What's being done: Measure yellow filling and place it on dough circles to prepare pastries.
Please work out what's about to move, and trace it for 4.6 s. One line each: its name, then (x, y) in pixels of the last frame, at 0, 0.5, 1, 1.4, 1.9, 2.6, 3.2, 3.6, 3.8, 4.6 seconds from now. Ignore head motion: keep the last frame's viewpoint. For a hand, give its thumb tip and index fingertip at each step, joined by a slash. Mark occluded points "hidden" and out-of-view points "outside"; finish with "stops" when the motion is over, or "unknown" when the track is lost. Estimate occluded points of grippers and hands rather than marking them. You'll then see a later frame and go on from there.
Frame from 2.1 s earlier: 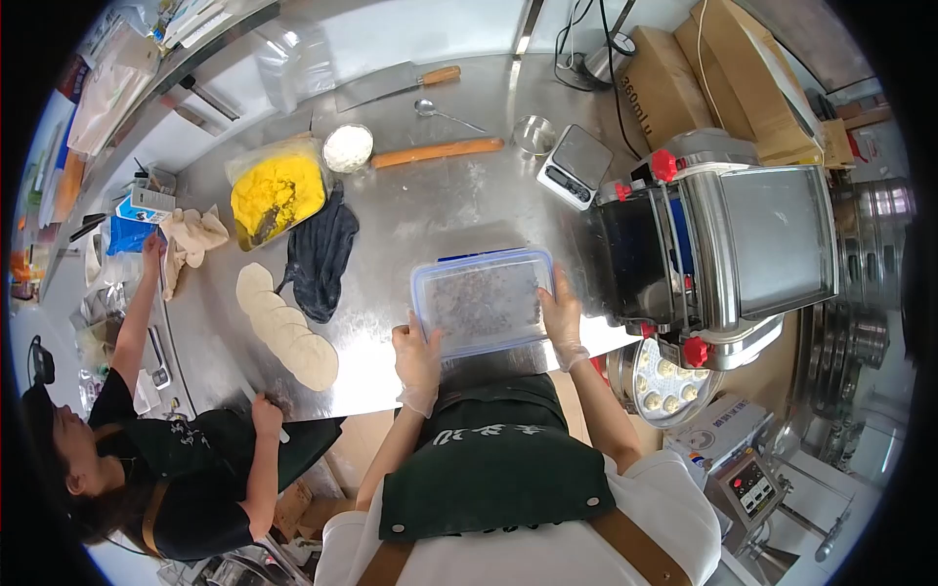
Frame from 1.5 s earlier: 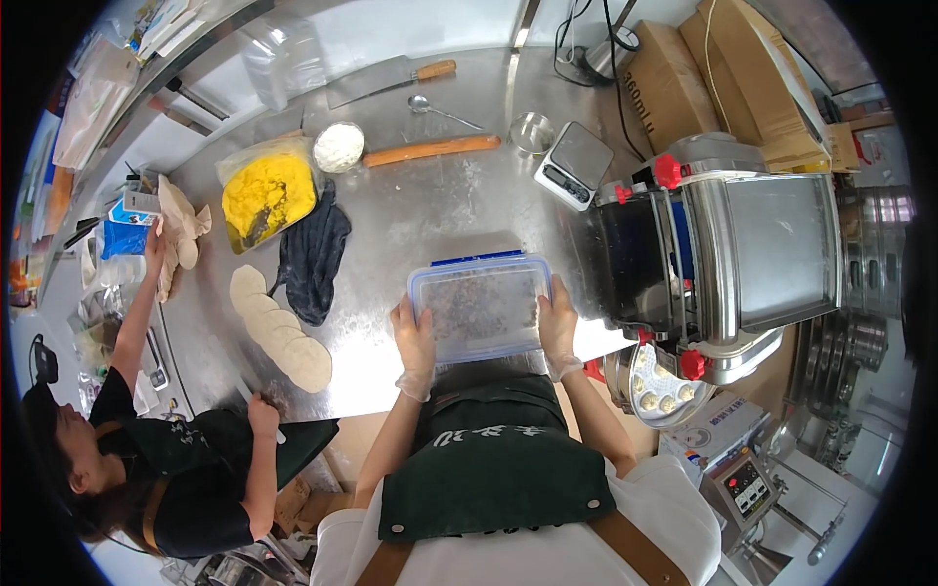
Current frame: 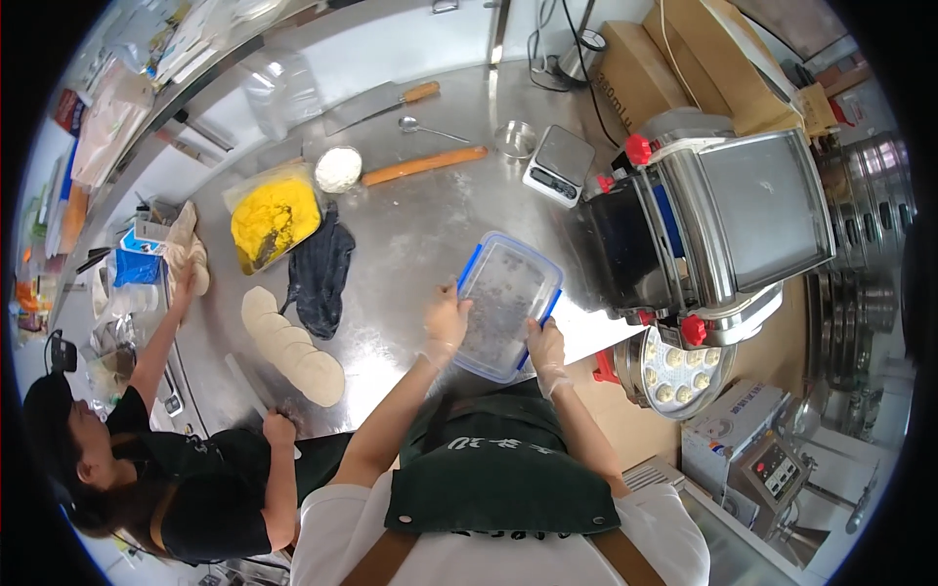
clear plastic container with blue clips: (506, 306) (456, 277) (34, 273) (37, 218) (49, 198) (49, 198) hidden hidden hidden hidden
dark blue cloth: (319, 272) (319, 272) (319, 272) (319, 272) (319, 272) (356, 252) (442, 180) (441, 170) stops
digital kitchen scale: (558, 164) (558, 164) (558, 164) (558, 164) (558, 164) (558, 164) (558, 164) (561, 171) (558, 176) (366, 278)
left hand: (468, 304)/(451, 282) (415, 341)/(403, 309) (79, 308)/(86, 255) unknown
right hand: (527, 319)/(539, 325) (497, 293)/(505, 277) (443, 308)/(438, 280) (507, 331)/(505, 323) (473, 345)/(473, 327) (487, 326)/(483, 310) (560, 221)/(575, 210) (571, 215)/(579, 214) (575, 222)/(576, 218) (445, 182)/(425, 157)

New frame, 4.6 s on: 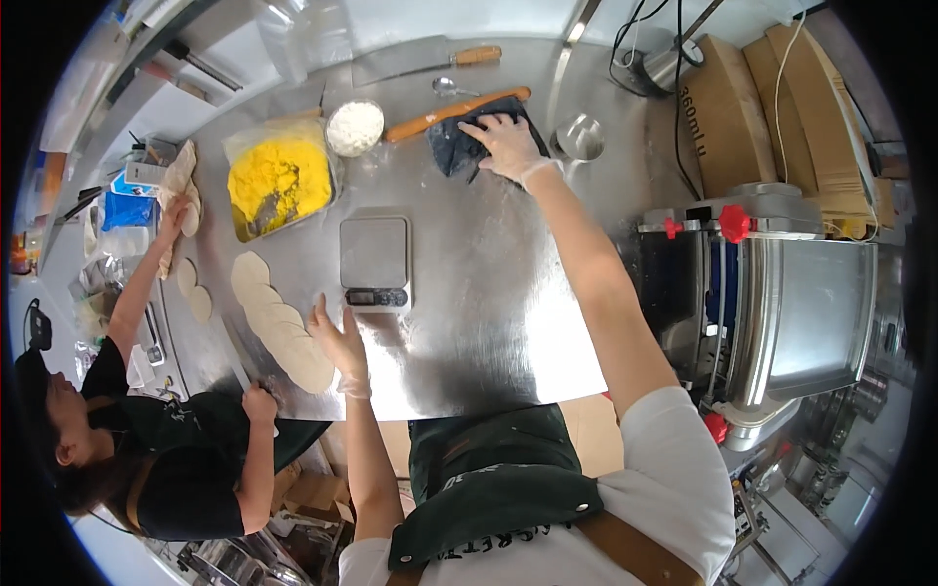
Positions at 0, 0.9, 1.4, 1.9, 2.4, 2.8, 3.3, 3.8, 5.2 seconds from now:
dark blue cloth: (481, 139) (647, 264) (553, 304) (561, 336) (530, 262) (526, 387) (525, 463) (536, 548) (532, 578)
left hand: (343, 315)/(324, 302) (415, 381)/(423, 371) (453, 397)/(459, 387) (505, 396)/(521, 396) (528, 372)/(557, 373) (508, 371)/(534, 372) (512, 460)/(529, 452) (561, 546)/(570, 530) (530, 574)/(521, 569)
right hand: (477, 160)/(459, 126) (652, 269)/(666, 253) (558, 331)/(545, 314) (552, 347)/(558, 329) (526, 275)/(509, 255) (531, 392)/(509, 394) (526, 467)/(508, 451) (535, 551)/(521, 547) (511, 574)/(520, 571)

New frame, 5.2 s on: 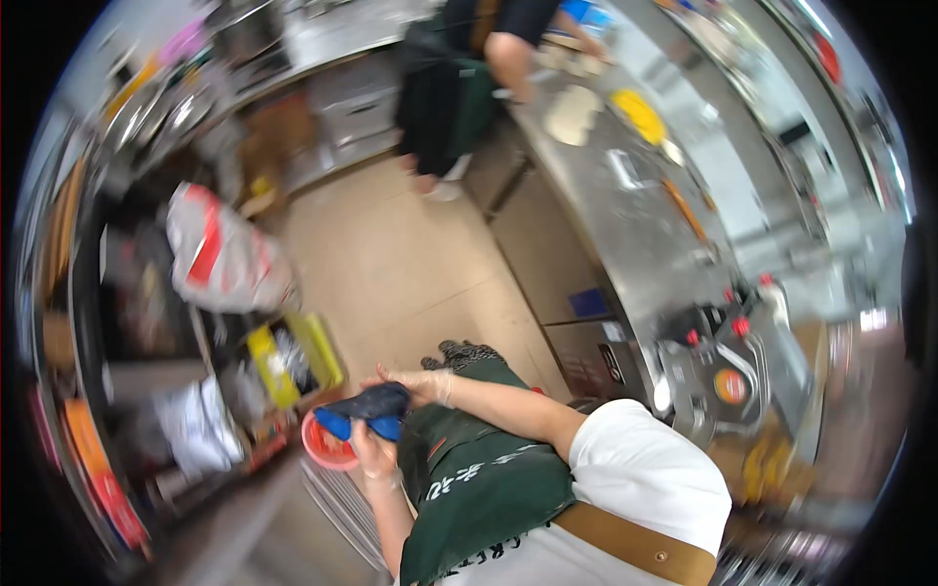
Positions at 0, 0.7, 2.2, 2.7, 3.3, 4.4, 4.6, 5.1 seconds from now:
dark blue cloth: (366, 412) (654, 291) (722, 229) stops
digital kitchen scale: (630, 168) (630, 168) (630, 168) (629, 182) (655, 234) (657, 241) (660, 258) (681, 240)
metal tray of yellow filling: (639, 116) (639, 116) (639, 116) (639, 116) (639, 116) (645, 179) (652, 191) (657, 190)
left hand: (363, 409)/(368, 390) (472, 266)/(473, 275) (586, 183)/(595, 177) (600, 169)/(602, 165) (643, 200)/(641, 195) (604, 155)/(613, 150) (614, 166)/(622, 161) (615, 168)/(621, 162)
right hand: (380, 369)/(358, 393) (650, 279)/(665, 280) (711, 216)/(720, 216) (631, 208)/(637, 215) (662, 263)/(665, 267) (658, 262)/(664, 265) (660, 277)/(665, 281) (656, 216)/(669, 218)

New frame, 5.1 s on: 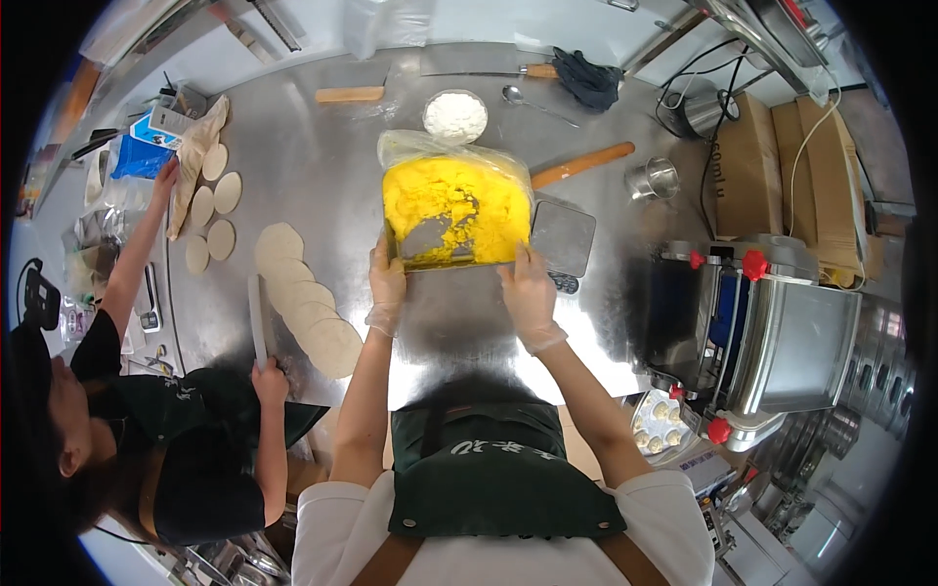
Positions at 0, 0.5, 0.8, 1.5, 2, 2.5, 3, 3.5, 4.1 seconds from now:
metal tray of yellow filling: (457, 211) (460, 209) (461, 208) (458, 210) (458, 210) (458, 210) (459, 210) (447, 235) (447, 235)
ball of yellow filling: hidden hidden hidden hidden hidden hidden (475, 226) (475, 257) (461, 252)
left hand: (394, 260)/(386, 231) (399, 262)/(393, 233) (401, 260)/(393, 230) (514, 318)/(519, 303) (550, 310)/(551, 298) (499, 344)/(502, 319) (426, 290)/(427, 265) (464, 250)/(459, 230) (435, 229)/(457, 221)
right hand: (501, 270)/(516, 247) (477, 257)/(501, 247) (444, 248)/(465, 239) (458, 251)/(456, 240) (459, 249)/(457, 230) (448, 239)/(452, 226) (461, 244)/(476, 218) (470, 271)/(474, 242) (490, 235)/(470, 228)

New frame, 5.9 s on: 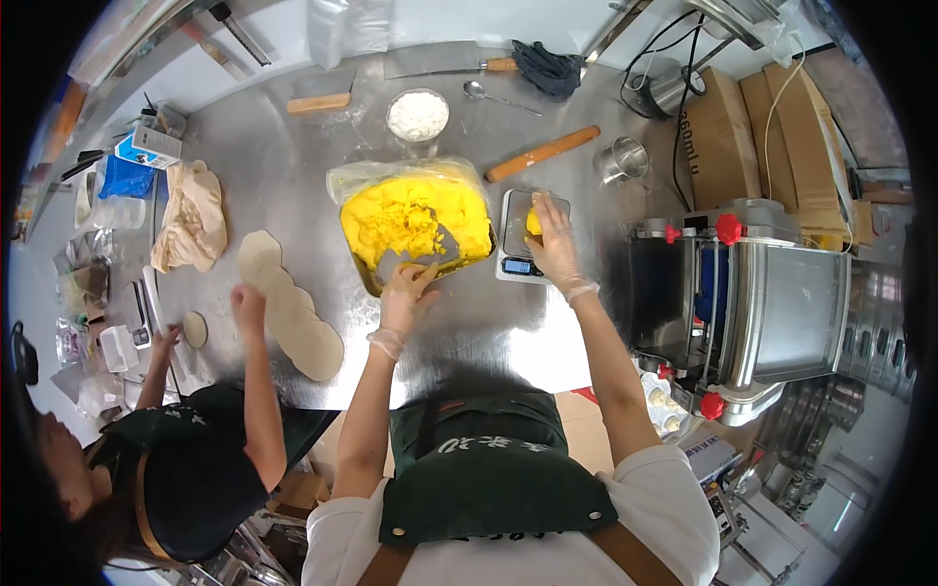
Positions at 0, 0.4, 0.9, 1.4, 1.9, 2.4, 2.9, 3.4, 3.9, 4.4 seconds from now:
ball of yellow filling: (535, 221) (542, 220) (541, 219) (548, 221) (485, 266) (458, 276) (403, 279) (411, 284) (420, 289) (414, 296)
left hand: (428, 290)/(435, 270) (409, 292)/(404, 277) (402, 295)/(400, 281) (397, 296)/(397, 283) (443, 253)/(471, 240) (444, 259)/(459, 237) (373, 262)/(401, 245) (387, 273)/(431, 246) (395, 277)/(424, 253) (380, 285)/(413, 257)
right hand: (537, 235)/(539, 198) (560, 232)/(568, 199) (540, 236)/(546, 201) (538, 238)/(541, 208) (487, 288)/(489, 243) (468, 282)/(470, 263) (472, 249)/(471, 231) (397, 323)/(388, 290) (409, 274)/(407, 241) (382, 310)/(383, 268)

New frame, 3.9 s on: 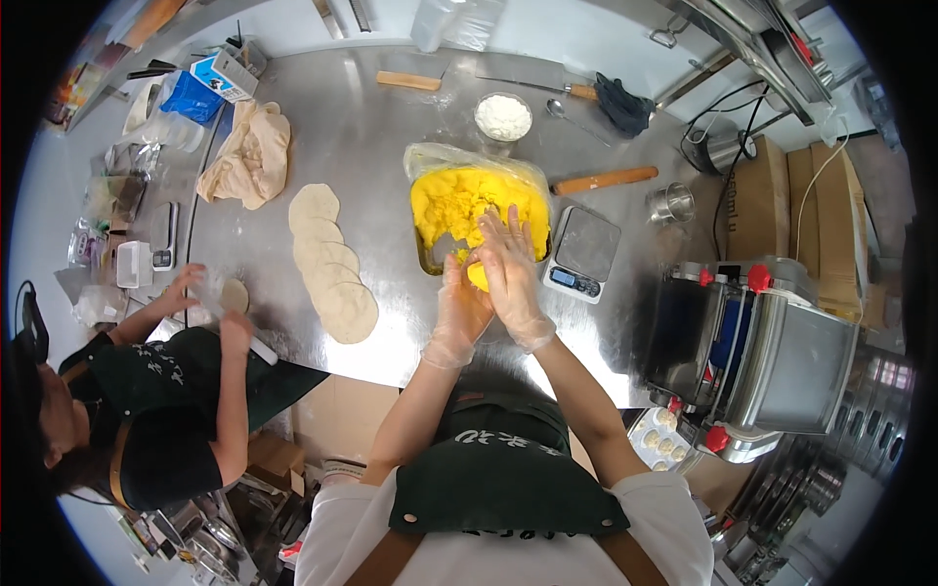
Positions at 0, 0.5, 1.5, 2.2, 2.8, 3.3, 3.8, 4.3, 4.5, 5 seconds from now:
ball of yellow filling: (479, 274) (473, 278) (461, 287) (490, 338) (509, 344) (451, 318) stops
flat dough circle: (349, 314) (349, 314) (349, 314) (359, 306) (412, 321) (454, 317) stops
flat dough circle: hidden hidden hidden (325, 302) (325, 302) (325, 302) (325, 302) (328, 299) (331, 295) (375, 322)
left hand: (455, 258)/(485, 243) (441, 260)/(477, 243) (435, 273)/(462, 255) (340, 312)/(331, 313) (406, 320)/(400, 314) (405, 331)/(399, 318) (434, 332)/(434, 303) (326, 296)/(318, 297) (335, 294)/(328, 293) (370, 317)/(358, 305)
right hand: (474, 257)/(478, 226) (437, 285)/(447, 246) (458, 288)/(465, 255) (502, 329)/(493, 304) (504, 355)/(513, 322) (451, 329)/(453, 297) (490, 324)/(479, 300) (460, 322)/(453, 303) (468, 321)/(460, 304) (496, 276)/(501, 258)

